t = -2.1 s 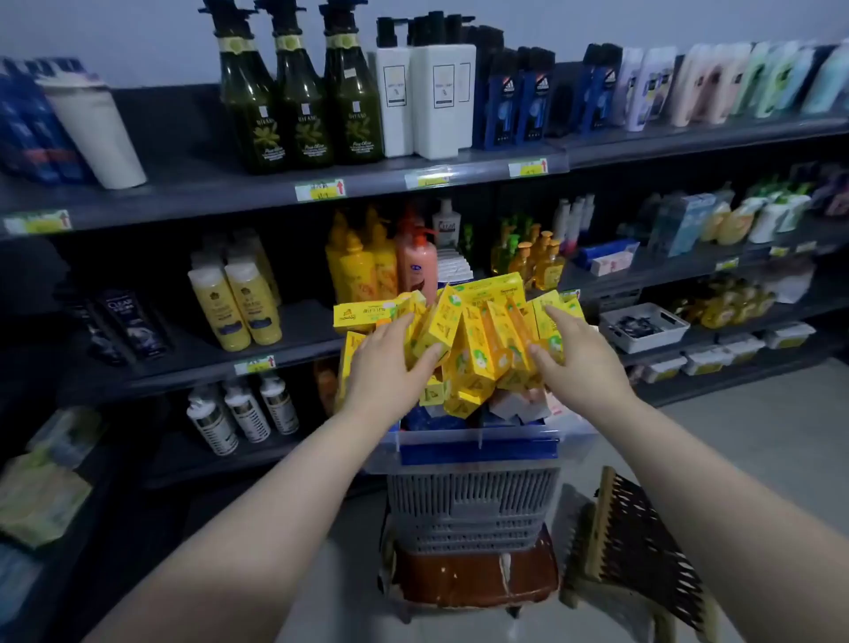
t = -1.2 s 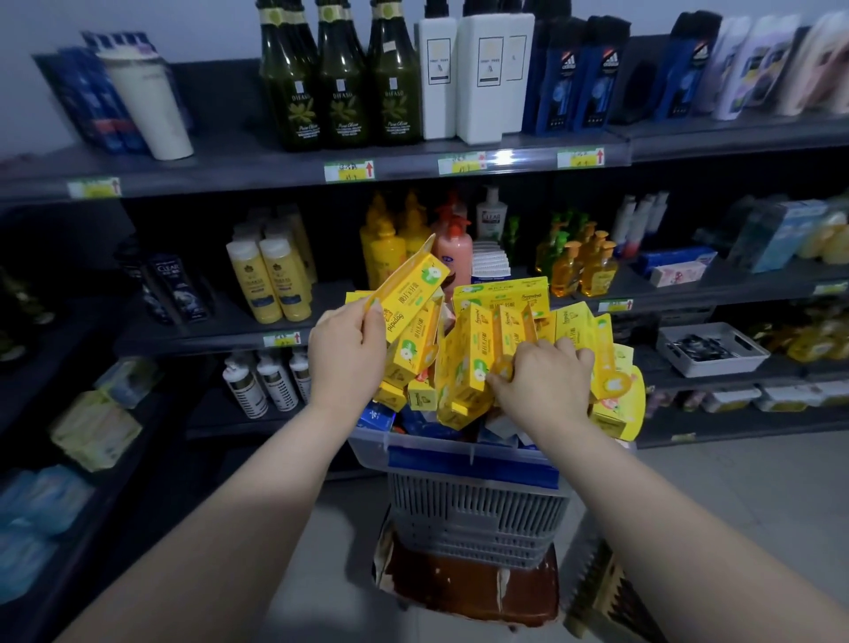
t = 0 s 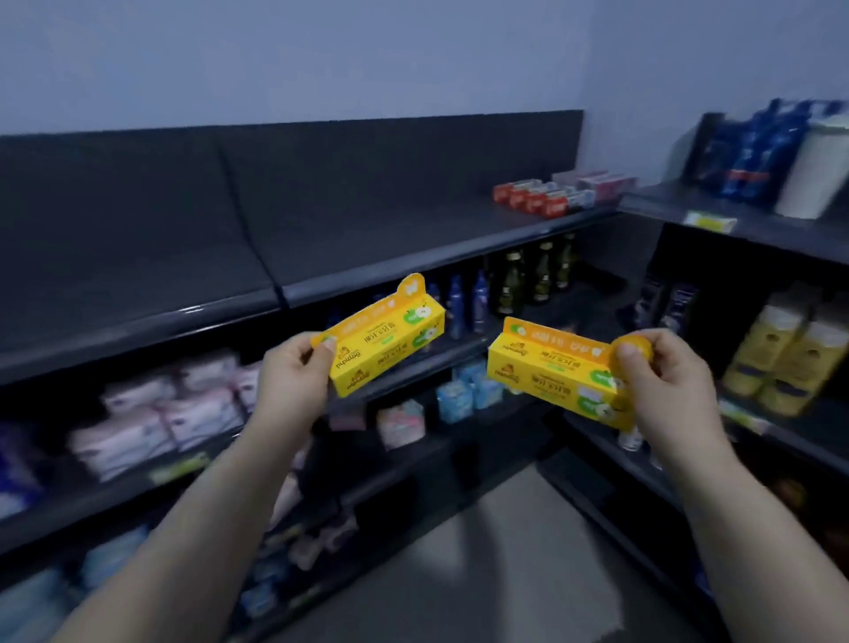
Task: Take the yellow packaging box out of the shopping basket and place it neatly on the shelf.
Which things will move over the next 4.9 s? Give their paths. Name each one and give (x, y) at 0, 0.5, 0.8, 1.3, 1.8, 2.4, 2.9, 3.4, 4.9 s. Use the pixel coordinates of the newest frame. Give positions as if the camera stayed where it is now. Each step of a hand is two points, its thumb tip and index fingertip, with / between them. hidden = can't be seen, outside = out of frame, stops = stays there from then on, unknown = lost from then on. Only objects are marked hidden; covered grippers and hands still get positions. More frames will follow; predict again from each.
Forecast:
yellow toothpaste box with orange tab: (382, 338) outside outside outside outside outside outside stops
yellow toothpaste box with orange tab: (564, 371) (184, 352) (24, 318) outside outside outside outside outside hidden
left hand: (330, 338)/(343, 347) outside outside outside outside outside outside outside (299, 366)/(299, 304)
right hand: (626, 342)/(614, 349) (243, 314)/(236, 322) (91, 272)/(85, 283) outside outside outside outside outside (385, 389)/(418, 338)

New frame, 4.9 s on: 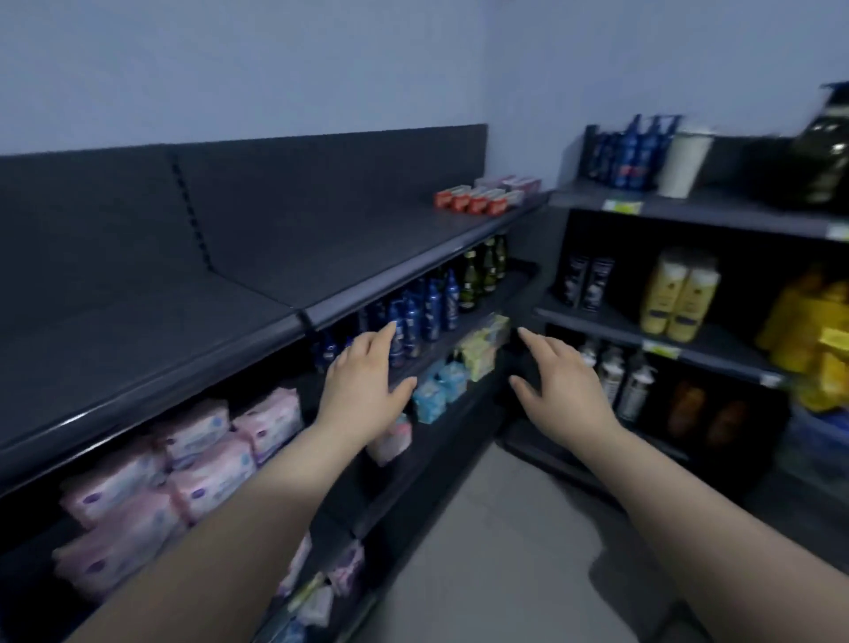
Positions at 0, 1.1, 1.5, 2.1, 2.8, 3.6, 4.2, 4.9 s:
yellow toothpaste box with orange tab: hidden outside outside outside (557, 307) outside outside outside
yellow toothpaste box with orange tab: hidden outside outside outside (656, 293) (18, 458) outside outside
left hand: (414, 373)/(389, 316) outside outside outside (544, 288)/(545, 287) outside unknown
right hand: (510, 371)/(522, 320) outside outside outside (692, 287)/(689, 286) (111, 389)/(99, 396) outside outside

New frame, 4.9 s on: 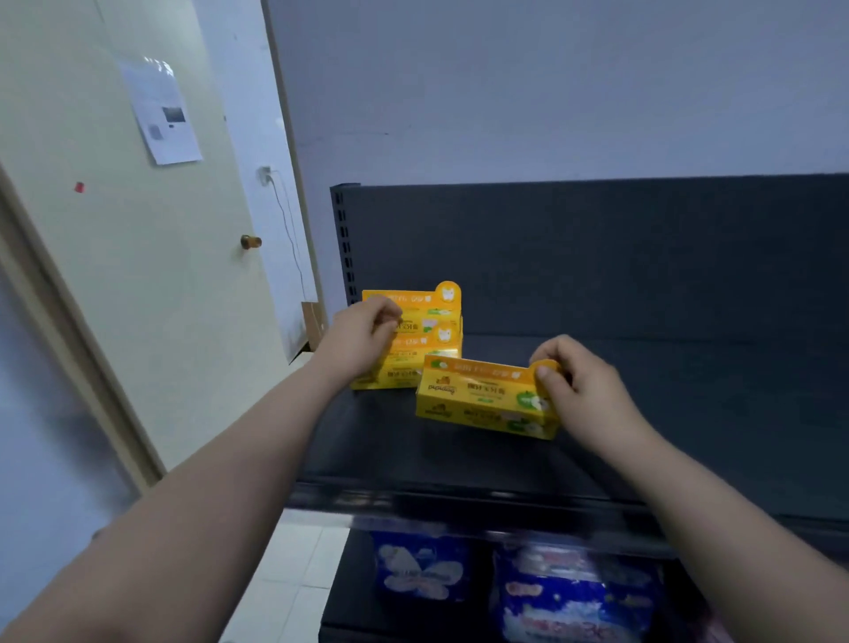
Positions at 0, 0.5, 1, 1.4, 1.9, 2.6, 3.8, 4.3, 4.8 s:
yellow toothpaste box with orange tab: (405, 361) (432, 374) stops
yellow toothpaste box with orange tab: (487, 395) (400, 338) (427, 342) (408, 335) (402, 327) stops
left hand: (390, 320)/(398, 313) (331, 335)/(338, 329) (391, 345)/(395, 321) (430, 353)/(425, 320) outside unknown
right hand: (540, 367)/(533, 369) (448, 313)/(442, 292) (475, 335)/(473, 350) (497, 327)/(498, 288) outside unknown

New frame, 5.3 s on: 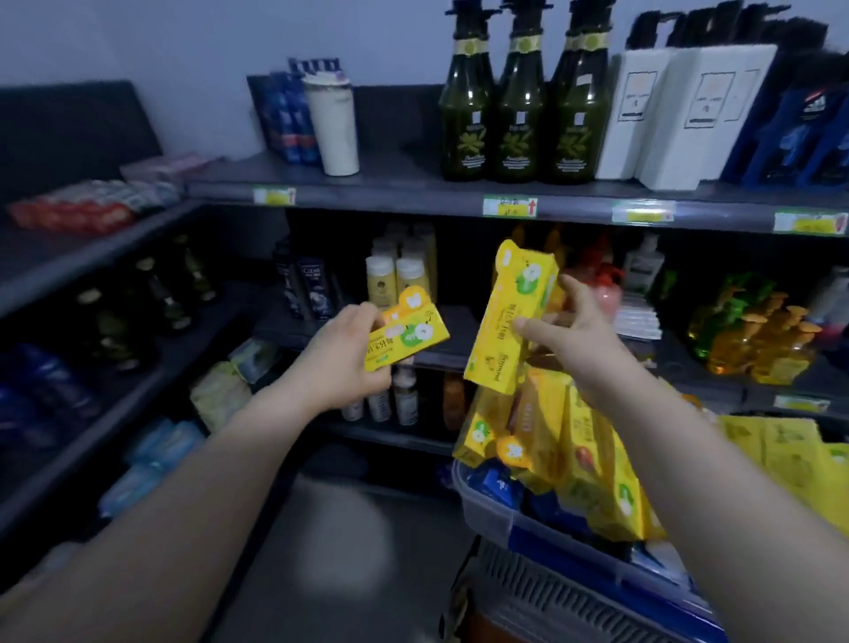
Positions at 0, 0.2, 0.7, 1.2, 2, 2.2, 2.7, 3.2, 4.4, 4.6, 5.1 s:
yellow toothpaste box with orange tab: (402, 331) (260, 368) hidden hidden hidden hidden hidden hidden hidden hidden hidden
yellow toothpaste box with yellow tab: (511, 316) (384, 355) outside hidden hidden hidden hidden hidden hidden hidden hidden
left hand: (387, 372)/(382, 327) (256, 413)/(235, 325) unknown
right hand: (511, 322)/(552, 278) (378, 359)/(409, 307) outside unknown

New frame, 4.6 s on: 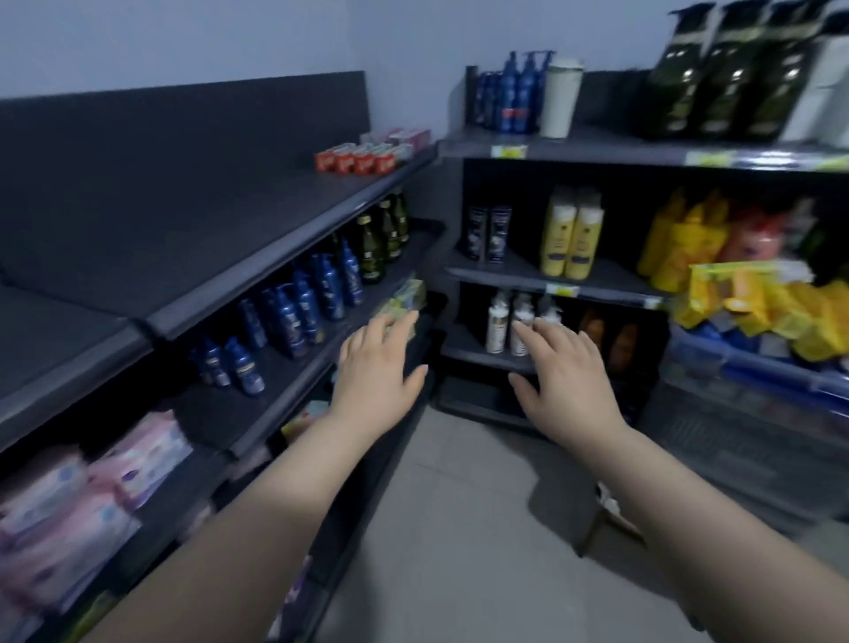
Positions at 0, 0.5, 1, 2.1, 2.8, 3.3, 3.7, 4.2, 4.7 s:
yellow toothpaste box with yellow tab: (736, 270) (736, 270) (736, 270) (772, 216) outside (837, 213) (681, 203) (387, 287) outside
yellow toothpaste box with yellow tab: hidden outside outside outside outside outside (790, 241) (505, 267) (35, 414)
left hand: (423, 363)/(411, 309) (613, 297)/(616, 254) (702, 263)/(703, 235) (757, 232)/(750, 209) outside/(845, 222) (846, 213)/(825, 207) (679, 201)/(658, 196) (388, 285)/(364, 282) outside
right hand: (512, 373)/(517, 321) (708, 335)/(733, 299) (808, 295)/(838, 267) (828, 264)/outside outside outside (845, 228)/(846, 229) (542, 248)/(544, 250) (89, 373)/(90, 383)

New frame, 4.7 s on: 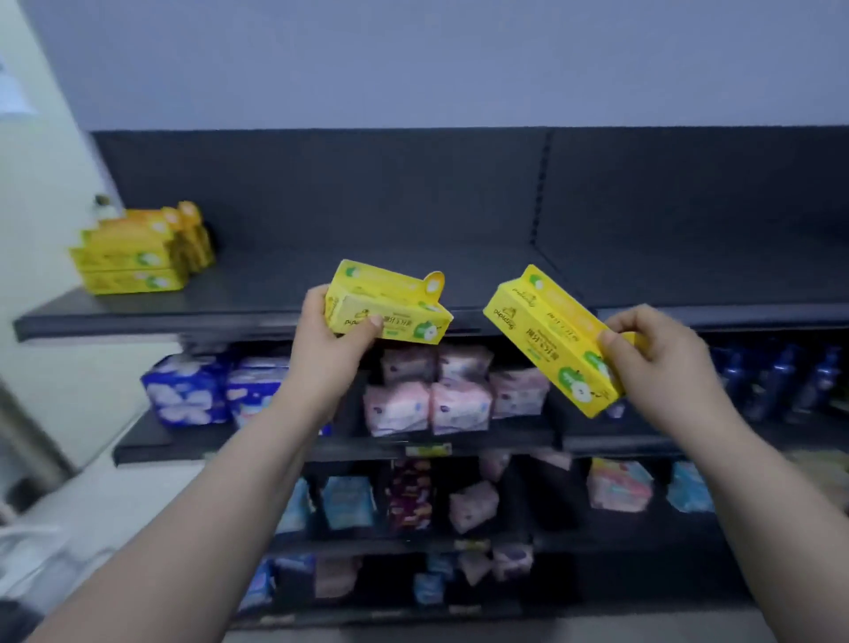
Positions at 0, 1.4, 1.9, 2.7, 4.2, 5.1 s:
yellow toothpaste box with yellow tab: (387, 305) (73, 265) (73, 265) hidden hidden hidden
yellow toothpaste box with yellow tab: (554, 338) (123, 242) (121, 258) hidden hidden hidden
left hand: (378, 313)/(354, 289) (63, 282)/(53, 264) (73, 254)/(73, 231) (451, 329)/(457, 288) unknown
right hand: (602, 337)/(602, 344) (140, 216)/(139, 220) (152, 233)/(156, 217) (526, 351)/(551, 306) unknown

